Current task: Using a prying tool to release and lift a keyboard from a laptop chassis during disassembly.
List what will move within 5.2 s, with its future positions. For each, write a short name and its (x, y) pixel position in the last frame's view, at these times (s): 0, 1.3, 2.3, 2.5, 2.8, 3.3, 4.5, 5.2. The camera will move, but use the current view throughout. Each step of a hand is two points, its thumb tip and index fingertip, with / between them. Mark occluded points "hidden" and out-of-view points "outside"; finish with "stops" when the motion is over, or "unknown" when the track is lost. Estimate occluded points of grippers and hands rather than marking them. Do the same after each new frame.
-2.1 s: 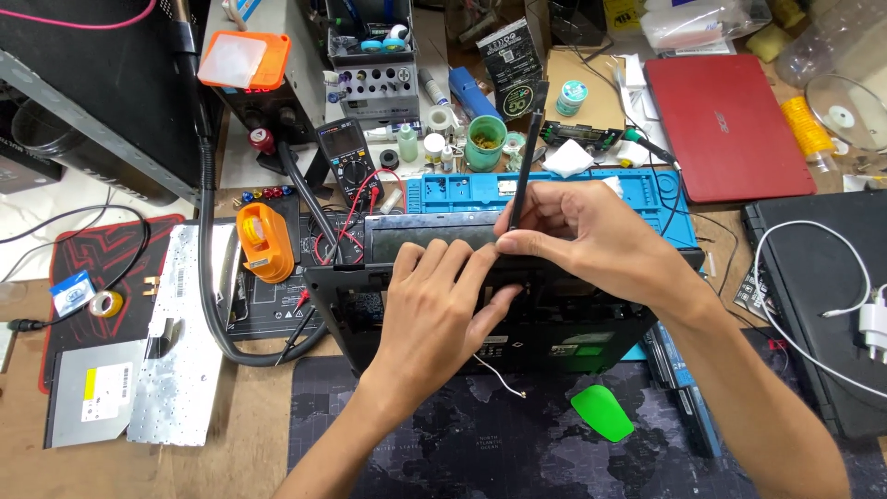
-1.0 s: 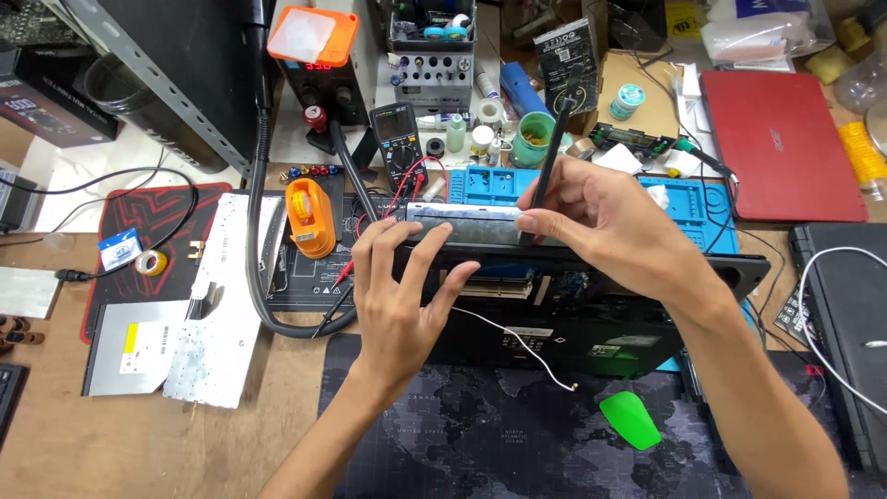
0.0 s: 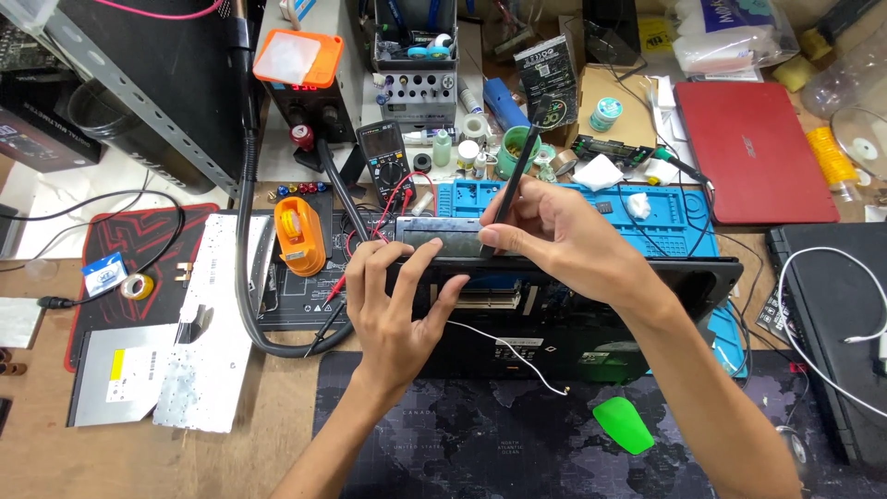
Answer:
black prying stick: (511, 184) (492, 168) (453, 168) (450, 165) (429, 159) (398, 162) (362, 177) (396, 173)
left hand: (462, 274)/(435, 246) (461, 276)/(425, 259) (446, 280)/(362, 245) (446, 281)/(361, 245) (445, 286)/(356, 249) (441, 288)/(361, 255) stops
right hand: (481, 236)/(481, 228) (458, 234)/(463, 225) (422, 237)/(429, 229) (421, 236)/(425, 228) (400, 232)/(399, 219) (369, 240)/(371, 222) (357, 245)/(367, 240) (372, 241)/(379, 231)

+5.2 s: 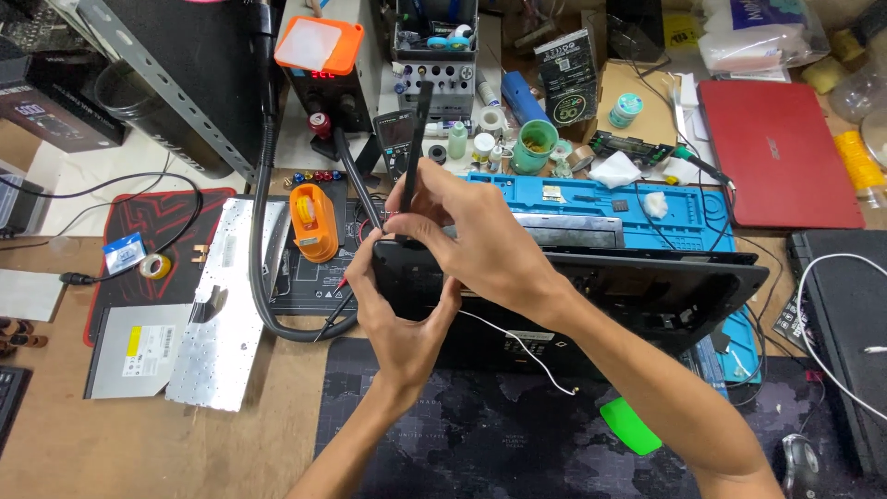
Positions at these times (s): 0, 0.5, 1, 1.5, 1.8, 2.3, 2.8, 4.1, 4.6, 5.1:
black laptop: (557, 305) (561, 293) (575, 296) (576, 301) (571, 302) (576, 303) (551, 301) (542, 298) (551, 298) (556, 299)
black prying stick: (414, 155) (771, 153) outside (837, 286) outside (518, 227) (366, 246) (281, 243) stops
left hand: (451, 272)/(377, 236) (509, 271)/(506, 252) (657, 281)/(661, 250) (654, 283)/(652, 257) (594, 276)/(592, 248) (511, 264)/(508, 241) (407, 255)/(424, 234) (314, 244)/(323, 236) (319, 245)/(329, 238) (328, 250)/(331, 239)
right hand: (388, 223)/(395, 214) (665, 198)/(676, 187) (816, 271)/(819, 273) (763, 286)/(768, 282) (832, 247)/(831, 247) (534, 253)/(530, 227) (425, 270)/(428, 246) (431, 270)/(442, 243) (418, 280)/(442, 244) (418, 276)/(442, 244)

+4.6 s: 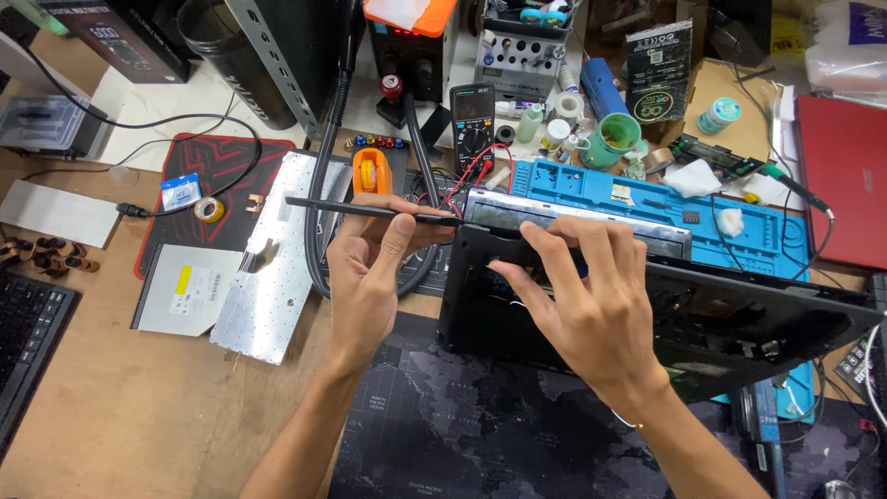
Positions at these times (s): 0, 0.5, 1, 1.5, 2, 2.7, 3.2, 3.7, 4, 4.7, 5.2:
black prying stick: (373, 211) (372, 213) (377, 234) (374, 246) (387, 215) (387, 237) (389, 245) (383, 253) stops
left hand: (409, 216)/(419, 210) (420, 223)/(424, 212) (407, 238)/(414, 228) (420, 246)/(422, 236) (417, 227)/(427, 219) (410, 245)/(418, 236) (406, 251)/(410, 242) (411, 258)/(417, 252) (428, 262)/(436, 251) (409, 260)/(413, 252) (406, 266)/(415, 257)

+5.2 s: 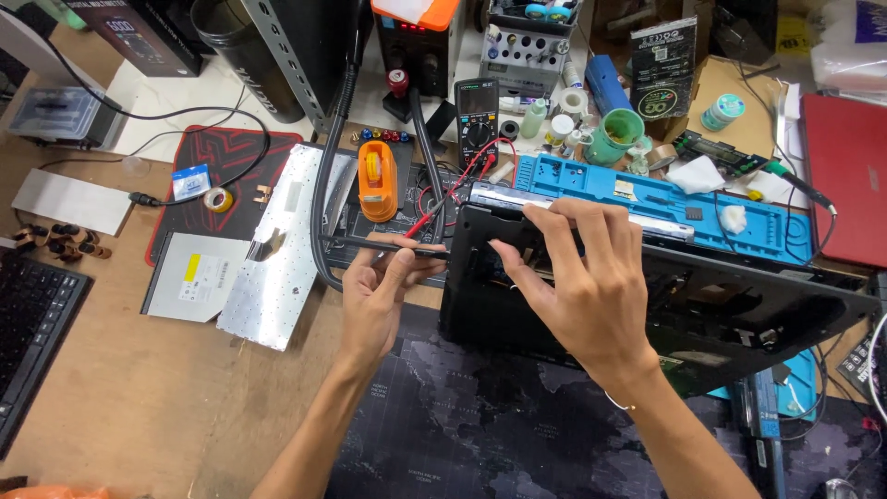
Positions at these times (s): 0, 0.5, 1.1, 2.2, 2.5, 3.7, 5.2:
black prying stick: (384, 245) (384, 234) (384, 246) (389, 252) (385, 261) (380, 267) (389, 262)
left hand: (408, 252)/(417, 244) (406, 241)/(413, 234) (421, 256)/(430, 250) (418, 262)/(425, 256) (409, 266)/(417, 260) stops

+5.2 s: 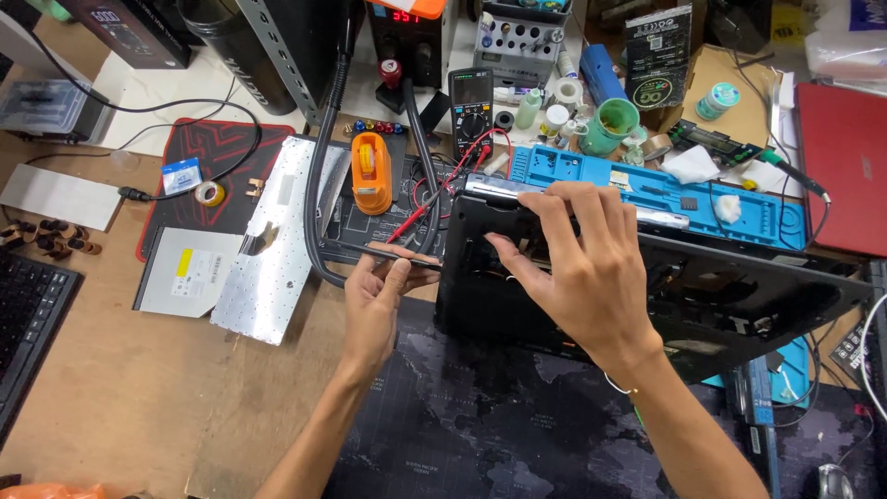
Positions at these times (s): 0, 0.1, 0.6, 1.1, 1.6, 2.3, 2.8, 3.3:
black laptop: (643, 288) (643, 288) (665, 291) (697, 297) (702, 298) (673, 294) (644, 289) (613, 289)
black prying stick: (384, 254) (383, 253) (393, 257) (501, 305) (541, 370) (491, 283) (450, 249) (400, 199)
left hand: (406, 260)/(412, 253) (406, 261)/(412, 253) (418, 265)/(426, 258) (547, 317)/(563, 304) (587, 362)/(603, 343) (528, 300)/(545, 295) (476, 259)/(491, 265) (416, 222)/(422, 212)
right hand: (494, 234)/(529, 201) (495, 234)/(527, 203) (537, 240)/(580, 211) outside outside (839, 238)/(877, 209) (767, 242)/(810, 207) (612, 257)/(667, 223)

